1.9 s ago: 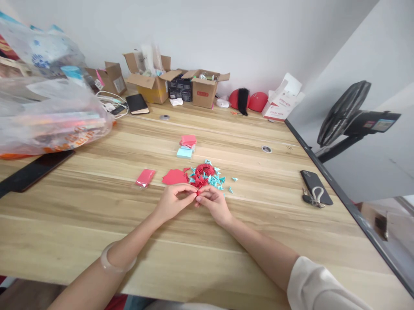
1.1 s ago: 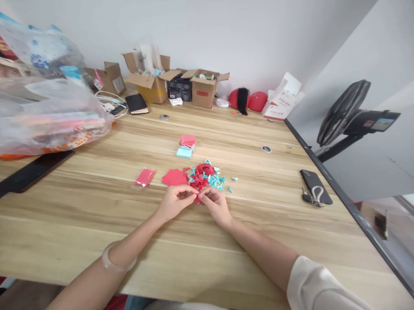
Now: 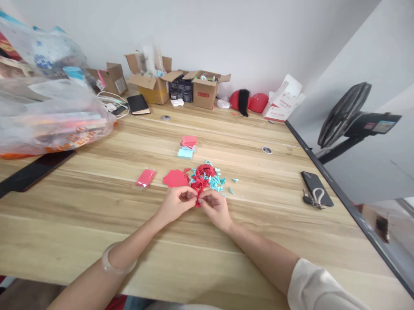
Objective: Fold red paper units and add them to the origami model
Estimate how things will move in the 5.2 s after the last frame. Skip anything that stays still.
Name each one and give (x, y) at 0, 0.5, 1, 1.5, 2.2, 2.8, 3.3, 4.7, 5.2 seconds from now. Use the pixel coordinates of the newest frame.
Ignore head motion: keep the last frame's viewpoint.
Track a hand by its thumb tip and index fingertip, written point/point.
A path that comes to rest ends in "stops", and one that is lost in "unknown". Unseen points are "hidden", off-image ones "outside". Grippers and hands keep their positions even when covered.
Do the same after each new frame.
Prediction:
left hand: (197, 200)/(198, 199) (198, 199)/(199, 198) (197, 199)/(196, 201) (196, 201)/(196, 204) (198, 200)/(196, 202) (197, 200)/(196, 202) (198, 197)/(194, 200) (197, 196)/(193, 197) (195, 192)/(189, 191)

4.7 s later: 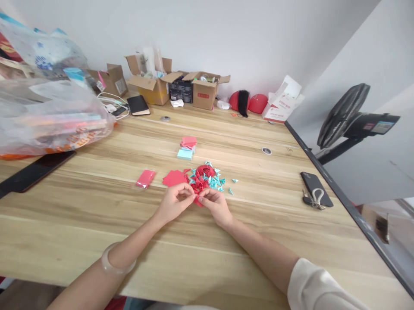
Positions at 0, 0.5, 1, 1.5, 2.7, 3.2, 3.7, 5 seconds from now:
left hand: (197, 196)/(193, 198) (194, 192)/(188, 191) (194, 193)/(190, 192) (193, 192)/(188, 192) (193, 197)/(193, 198) (195, 194)/(188, 195) (194, 195)/(194, 199) (182, 194)/(179, 183)
right hand: (198, 198)/(200, 200) (197, 200)/(200, 196) (199, 196)/(197, 195) (200, 198)/(199, 198) (202, 198)/(199, 195) (199, 198)/(198, 192) (200, 195)/(199, 196) (207, 190)/(214, 196)

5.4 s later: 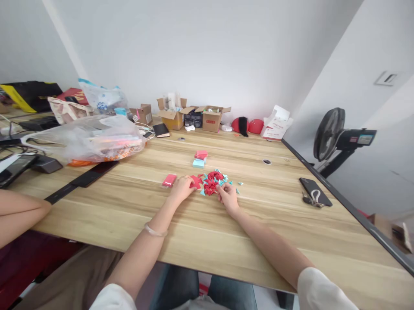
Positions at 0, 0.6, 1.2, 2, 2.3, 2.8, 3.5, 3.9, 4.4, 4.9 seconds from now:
red paper sheet: (195, 182) (192, 180) (186, 178) (206, 188) (207, 189) stops
left hand: (196, 188)/(194, 186) (191, 183)/(193, 179) (185, 177)/(187, 175) (206, 190)/(209, 190) (210, 191)/(211, 192) (207, 187)/(208, 191) (209, 186)/(209, 190) (209, 188)/(208, 188) stops
right hand: (216, 184)/(222, 192) (213, 187)/(219, 193) (211, 188)/(218, 195) (209, 190)/(212, 196) (211, 190)/(213, 193) (211, 193)/(211, 189) (210, 187)/(212, 189) (207, 191)/(209, 190) (207, 189)/(209, 191) (210, 186)/(210, 190)

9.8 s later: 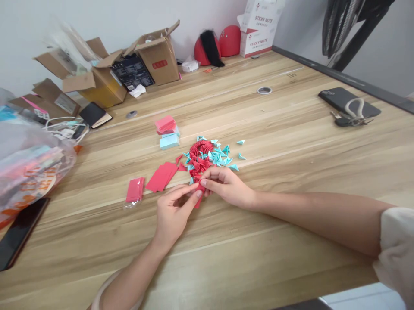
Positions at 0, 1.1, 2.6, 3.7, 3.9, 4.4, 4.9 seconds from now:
red paper sheet: (201, 191) (200, 192) (202, 195) (204, 203) (204, 203) (201, 193) (199, 191)
left hand: (200, 194)/(202, 184) (201, 194)/(203, 185) (204, 195)/(199, 190) (206, 197)/(198, 200) (205, 197)/(198, 200) (204, 194)/(201, 190) (200, 190)/(198, 184)
right hand: (198, 183)/(201, 189) (200, 182)/(201, 188) (199, 187)/(202, 191) (202, 194)/(203, 197) (202, 195)/(203, 197) (198, 186)/(203, 191) (200, 184)/(202, 189)

